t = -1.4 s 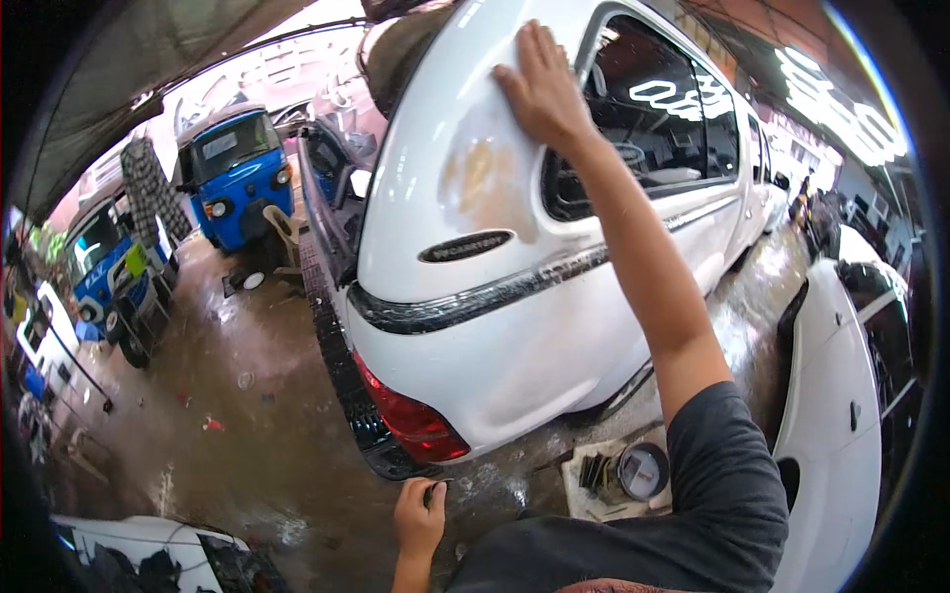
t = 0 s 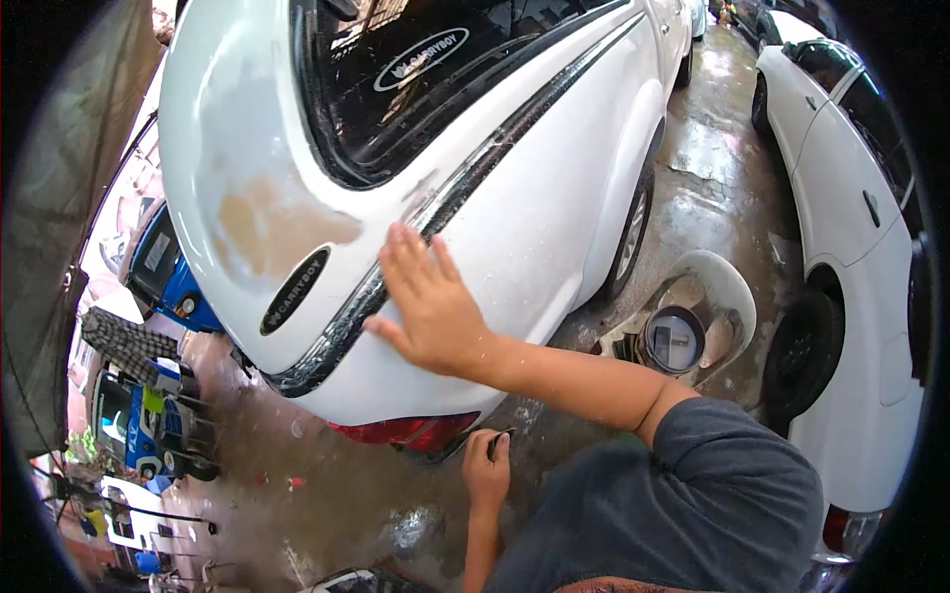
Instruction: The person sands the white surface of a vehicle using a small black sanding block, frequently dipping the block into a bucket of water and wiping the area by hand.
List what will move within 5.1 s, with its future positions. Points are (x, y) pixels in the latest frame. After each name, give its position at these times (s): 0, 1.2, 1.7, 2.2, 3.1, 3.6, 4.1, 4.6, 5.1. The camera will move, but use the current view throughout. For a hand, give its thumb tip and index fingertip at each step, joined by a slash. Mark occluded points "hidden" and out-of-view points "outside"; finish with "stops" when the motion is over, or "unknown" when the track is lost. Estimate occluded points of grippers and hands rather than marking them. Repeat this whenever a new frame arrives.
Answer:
black rectangular sanding block: (662, 341) (662, 341) (662, 341) (662, 341) (676, 346) (682, 339) (680, 350) (691, 330) (705, 306)
black sandpaper sheet with yellow backing: (625, 351) (625, 351) (625, 351) (625, 351) (617, 350) (636, 336) (655, 383) (662, 335) (688, 308)
small dark folded sandpaper pad: (496, 445) (556, 389) (631, 364) (631, 378) stops
left hand: (505, 437)/(498, 437) (545, 392)/(535, 390) (622, 370)/(618, 369) (623, 385)/(615, 387) (613, 350)/(614, 351) (629, 326)/(633, 332) (657, 368)/(652, 374) (661, 339)/(659, 339) (697, 323)/(687, 314)
right hand: (374, 317)/(390, 247) (585, 331)/(573, 309) (699, 375)/(700, 369) (680, 362)/(681, 355) (672, 355)/(679, 358) (684, 330)/(676, 342) (679, 340)/(665, 356) (685, 326)/(675, 335) (699, 300)/(687, 302)

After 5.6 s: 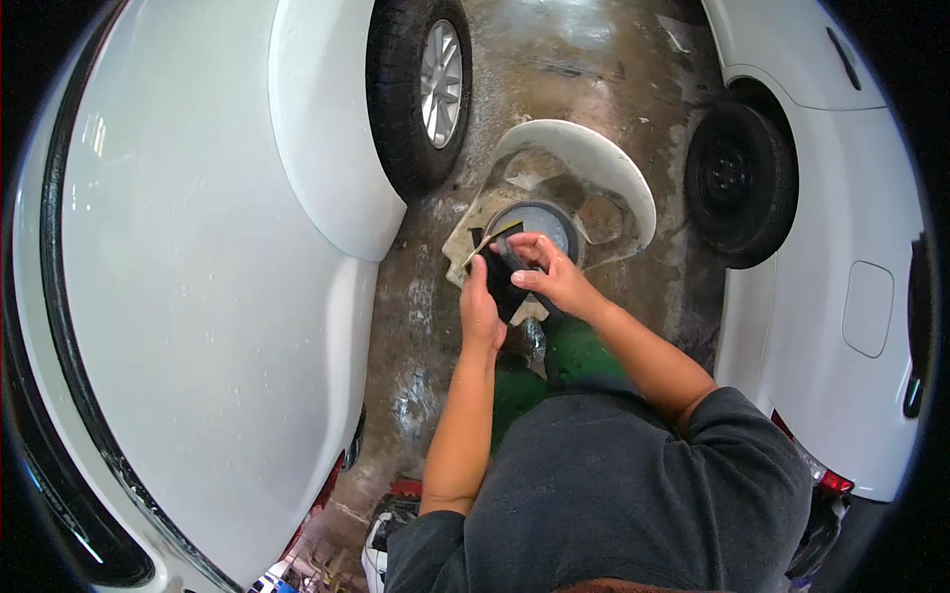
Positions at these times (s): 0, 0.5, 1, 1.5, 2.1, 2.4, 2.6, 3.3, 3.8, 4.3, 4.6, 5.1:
black rectangular sanding block: (509, 274) (508, 268) (510, 263) (519, 292) (526, 252) (534, 242) (539, 234) (120, 581) hidden hidden hidden hidden
black sandpaper sheet with yellow backing: (502, 264) (506, 256) (510, 251) (513, 287) (526, 253) (535, 240) (541, 230) outside hidden hidden hidden hidden
left hand: (470, 258)/(499, 245) (475, 262)/(496, 240) (483, 259)/(499, 237) (495, 272)/(498, 264) (508, 301)/(497, 292) (481, 360)/(475, 351) (418, 411)/(409, 398) (183, 579)/outside (183, 572)/outside (180, 564)/outside (181, 567)/outside unknown
right hand: (512, 279)/(507, 243) (503, 287)/(517, 236) (505, 283)/(518, 229) (525, 257)/(512, 248) (522, 270)/(522, 249) (532, 257)/(539, 252) (536, 239)/(535, 224) (140, 592)/outside unknown

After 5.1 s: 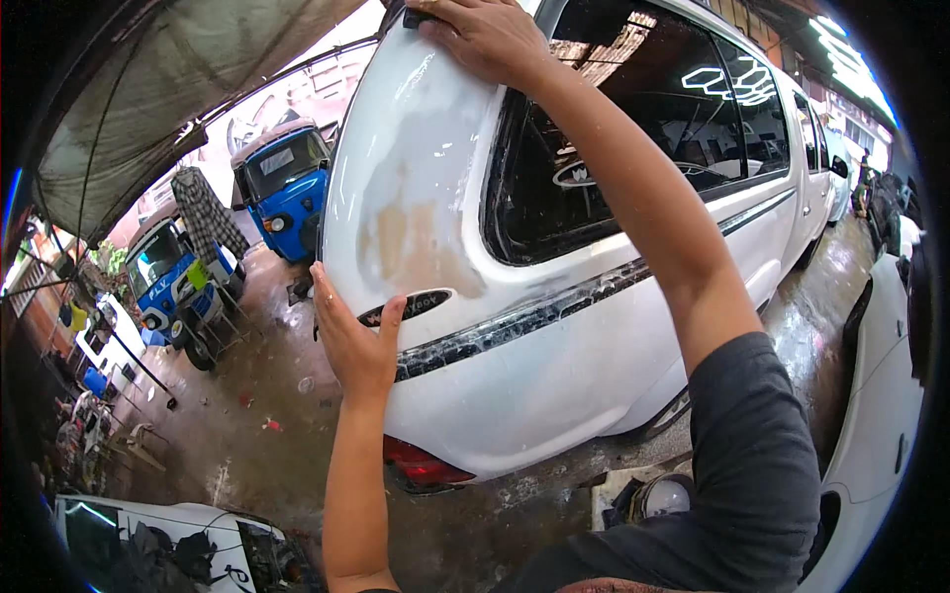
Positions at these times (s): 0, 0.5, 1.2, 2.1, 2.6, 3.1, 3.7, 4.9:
black rectangular sanding block: (430, 18) (408, 58) (409, 50) (402, 71) (422, 24) (422, 9) (513, 317) (425, 173)
black sandpaper sheet with yellow backing: (430, 18) (408, 58) (409, 50) (402, 71) (422, 24) (422, 9) (506, 313) (425, 173)
right hand: (418, 56)/(401, 40) (400, 105)/(380, 81) (408, 80)/(388, 55) (402, 119)/(372, 95) (409, 57)/(396, 35) (399, 42)/(398, 12) (533, 364)/(548, 296) (612, 156)/(643, 118)

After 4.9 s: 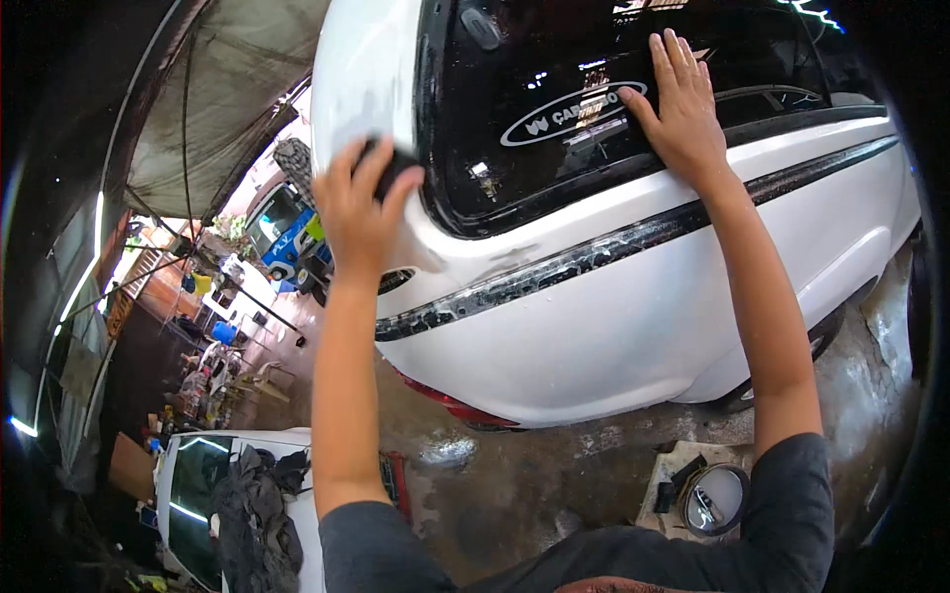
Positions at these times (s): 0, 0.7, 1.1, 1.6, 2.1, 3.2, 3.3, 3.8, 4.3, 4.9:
black rectangular sanding block: (383, 168) (337, 31) (335, 56) (337, 36) (342, 48) (333, 149) (333, 158) (331, 188) (340, 195) (358, 196)
black sandpaper sheet with yellow backing: (383, 168) (337, 31) (335, 56) (337, 36) (342, 48) (333, 149) (333, 158) (331, 188) (340, 195) (358, 196)
left hand: (413, 165)/(386, 131) (375, 31)/(367, 15) (363, 52)/(345, 38) (378, 40)/(356, 29) (381, 53)/(360, 33) (348, 115)/(328, 92) (360, 168)/(336, 141) (356, 194)/(328, 169) (363, 200)/(335, 175) (382, 200)/(358, 170)
right hand: (622, 89)/(651, 34) (612, 101)/(641, 42) (612, 100)/(642, 42) (617, 93)/(651, 41) (619, 96)/(660, 45) (572, 146)/(595, 148) (578, 144)/(602, 151) (582, 139)/(609, 148) stops

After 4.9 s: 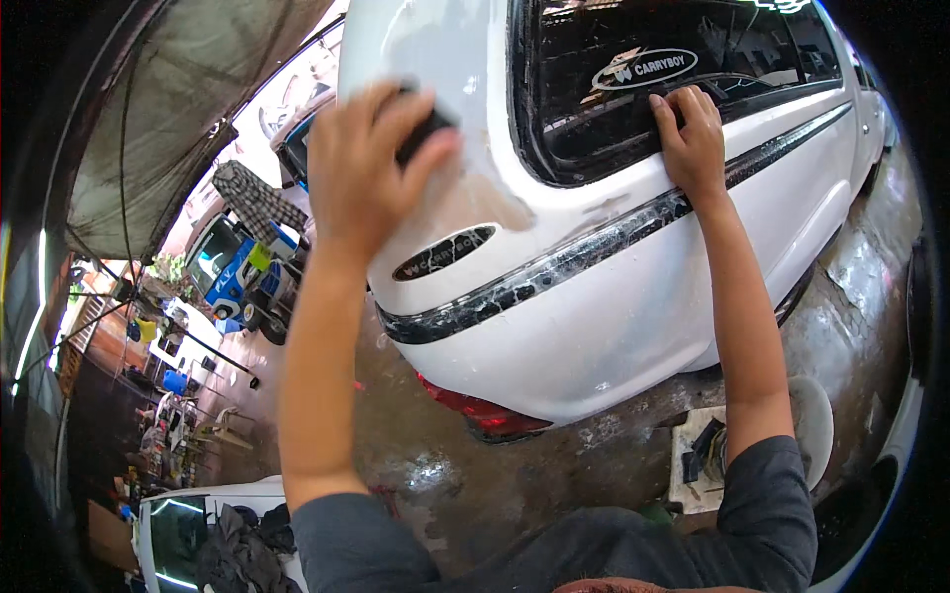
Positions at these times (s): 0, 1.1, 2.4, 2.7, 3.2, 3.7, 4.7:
black rectangular sanding block: (416, 130) (387, 197) (406, 111) (429, 163) (409, 87) (664, 403) (763, 405)
black sandpaper sheet with yellow backing: (416, 130) (387, 197) (406, 111) (429, 163) (409, 87) (685, 402) (712, 397)
left hand: (449, 138)/(423, 95) (414, 211)/(398, 168) (447, 115)/(419, 79) (461, 154)/(435, 114) (485, 94)/(372, 36) (643, 390)/(634, 361) (698, 405)/(691, 391)
right hand: (653, 97)/(667, 109) (651, 99)/(665, 105) (648, 98)/(662, 103) (657, 102)/(669, 105) (662, 111)/(670, 103) (697, 402)/(686, 386) (764, 428)/(765, 395)

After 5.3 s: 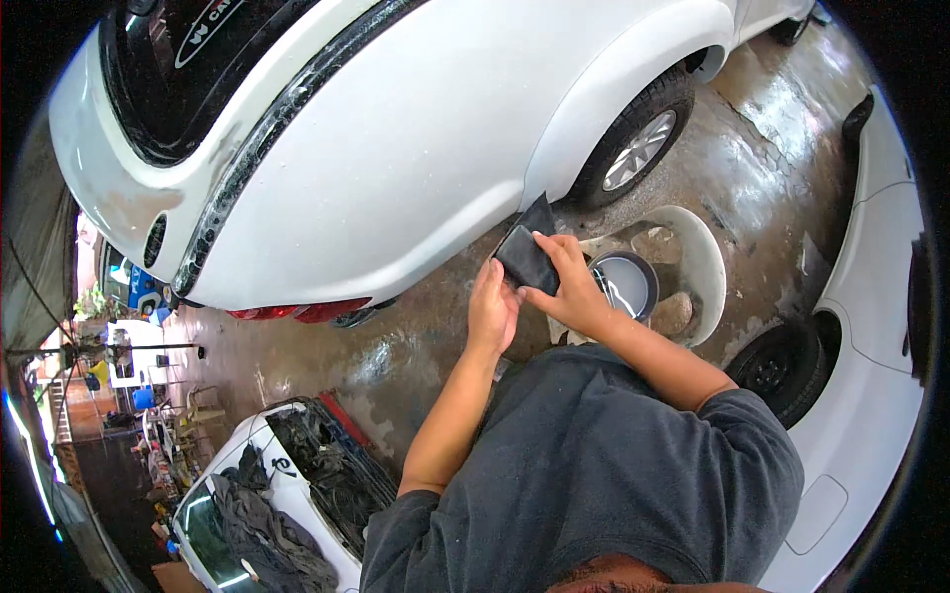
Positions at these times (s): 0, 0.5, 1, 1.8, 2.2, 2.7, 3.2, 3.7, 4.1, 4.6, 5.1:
black rectangular sanding block: (527, 261) (536, 264) (537, 267) (556, 282) (620, 291) (619, 343) (614, 289) (535, 250) (224, 164) (135, 157) (147, 170)
black sandpaper sheet with yellow backing: (527, 251) (537, 257) (538, 262) (545, 279) (620, 291) (619, 343) (614, 289) (535, 250) (224, 164) (135, 157) (147, 170)
left hand: (491, 257)/(511, 243) (500, 266)/(522, 254) (510, 269)/(522, 254) (535, 287)/(540, 302) (601, 314)/(603, 314) (602, 328)/(600, 328) (622, 312)/(617, 294) (460, 318)/(457, 305) (213, 286)/(194, 284) (160, 229)/(122, 233) (156, 232)/(120, 235)
right hand: (527, 291)/(540, 232) (538, 289)/(553, 236) (534, 299)/(551, 243) (549, 310)/(553, 266) (615, 296)/(623, 292) (621, 321)/(621, 326) (625, 284)/(623, 284) (531, 257)/(534, 244) (257, 183)/(208, 177) (163, 156)/(130, 174) (172, 160)/(145, 187)

